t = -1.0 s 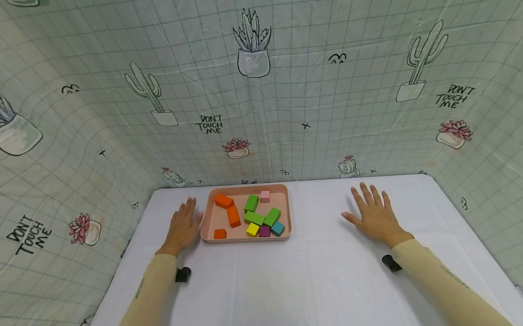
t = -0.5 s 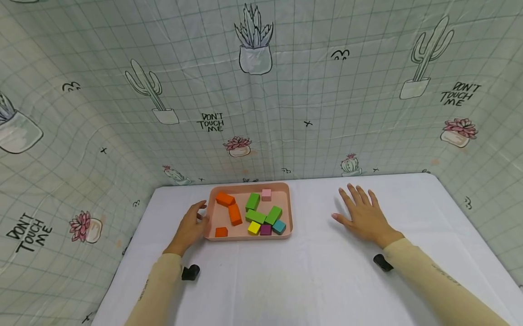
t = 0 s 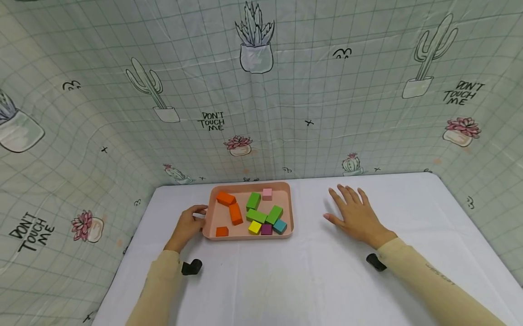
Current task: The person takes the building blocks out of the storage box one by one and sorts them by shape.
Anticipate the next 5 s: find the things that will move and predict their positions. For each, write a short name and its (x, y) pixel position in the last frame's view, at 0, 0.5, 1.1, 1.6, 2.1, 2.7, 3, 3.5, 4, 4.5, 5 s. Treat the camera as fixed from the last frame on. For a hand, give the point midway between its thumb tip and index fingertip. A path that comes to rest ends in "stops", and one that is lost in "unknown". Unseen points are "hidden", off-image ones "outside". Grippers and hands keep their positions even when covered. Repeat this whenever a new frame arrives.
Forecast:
green rectangular block: (275, 215) (275, 215) (275, 215) (275, 215) (275, 215) (272, 215) (273, 215) (273, 215) (276, 213) (292, 207) (323, 201)
right hand: (329, 202) (320, 201) (300, 202) (286, 210) (277, 211) (274, 212) (275, 211) (275, 213) (276, 211) (293, 206) (324, 200)

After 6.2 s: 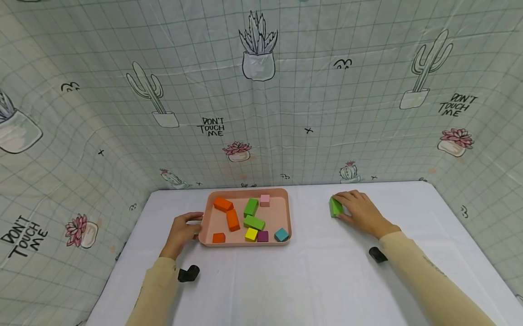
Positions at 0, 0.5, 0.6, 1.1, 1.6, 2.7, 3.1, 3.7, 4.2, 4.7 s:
teal cube: (281, 235) (281, 235) (281, 235) (281, 235) (281, 235) (281, 234) (283, 230) (294, 217) (331, 223) (339, 230)
right hand: (336, 205) (334, 205) (334, 205) (319, 204) (288, 222) (279, 232) (281, 229) (294, 217) (330, 222) (338, 228)

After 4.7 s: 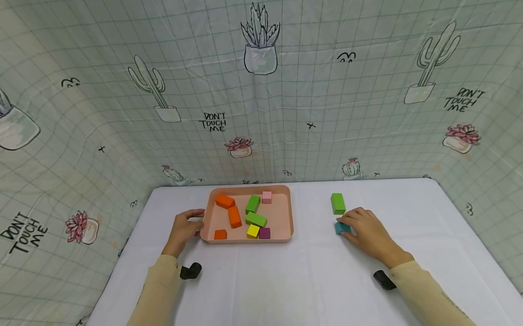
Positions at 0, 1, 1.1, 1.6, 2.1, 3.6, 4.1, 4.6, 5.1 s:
green rectangular block: (256, 219) (256, 219) (256, 219) (256, 219) (256, 219) (256, 219) (255, 219) (255, 220) (267, 220)
right hand: (340, 225) (341, 225) (341, 226) (335, 222) (302, 218) (262, 211) (256, 217) (254, 220) (266, 218)

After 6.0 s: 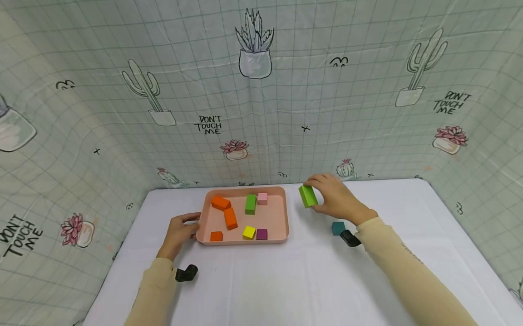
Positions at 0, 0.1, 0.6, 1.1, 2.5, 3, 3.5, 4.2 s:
green rectangular block: (308, 196) (316, 194) (341, 196) (350, 200) stops
right hand: (309, 196) (318, 195) (342, 196) (350, 199) (345, 202) (344, 199) (302, 207) (270, 228)

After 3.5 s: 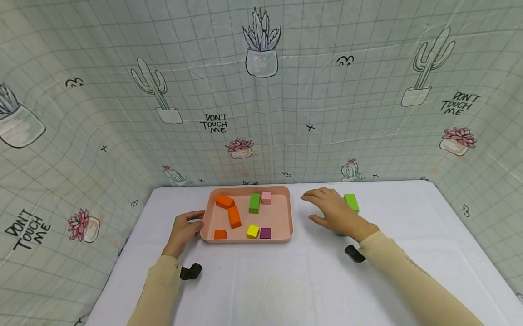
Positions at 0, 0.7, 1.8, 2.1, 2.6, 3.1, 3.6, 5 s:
purple cube: (266, 234) (266, 234) (265, 228) (266, 228) (281, 219) (316, 212) (352, 213) (358, 228)
right hand: (306, 207) (273, 227) (268, 227) (269, 227) (285, 219) (320, 211) (355, 213) (358, 224)

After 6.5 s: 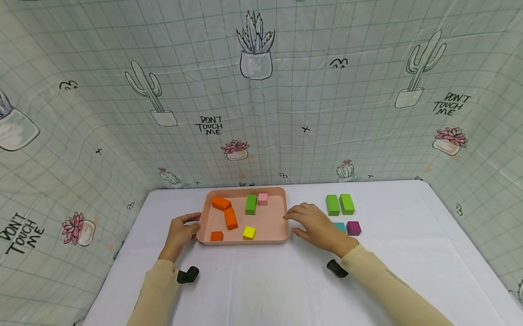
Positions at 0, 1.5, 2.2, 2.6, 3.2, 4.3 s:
yellow cube: (248, 233) (249, 233) (254, 233) (273, 221) (308, 213) (369, 220)
right hand: (290, 224) (252, 231) (255, 232) (274, 220) (311, 211) (371, 219)

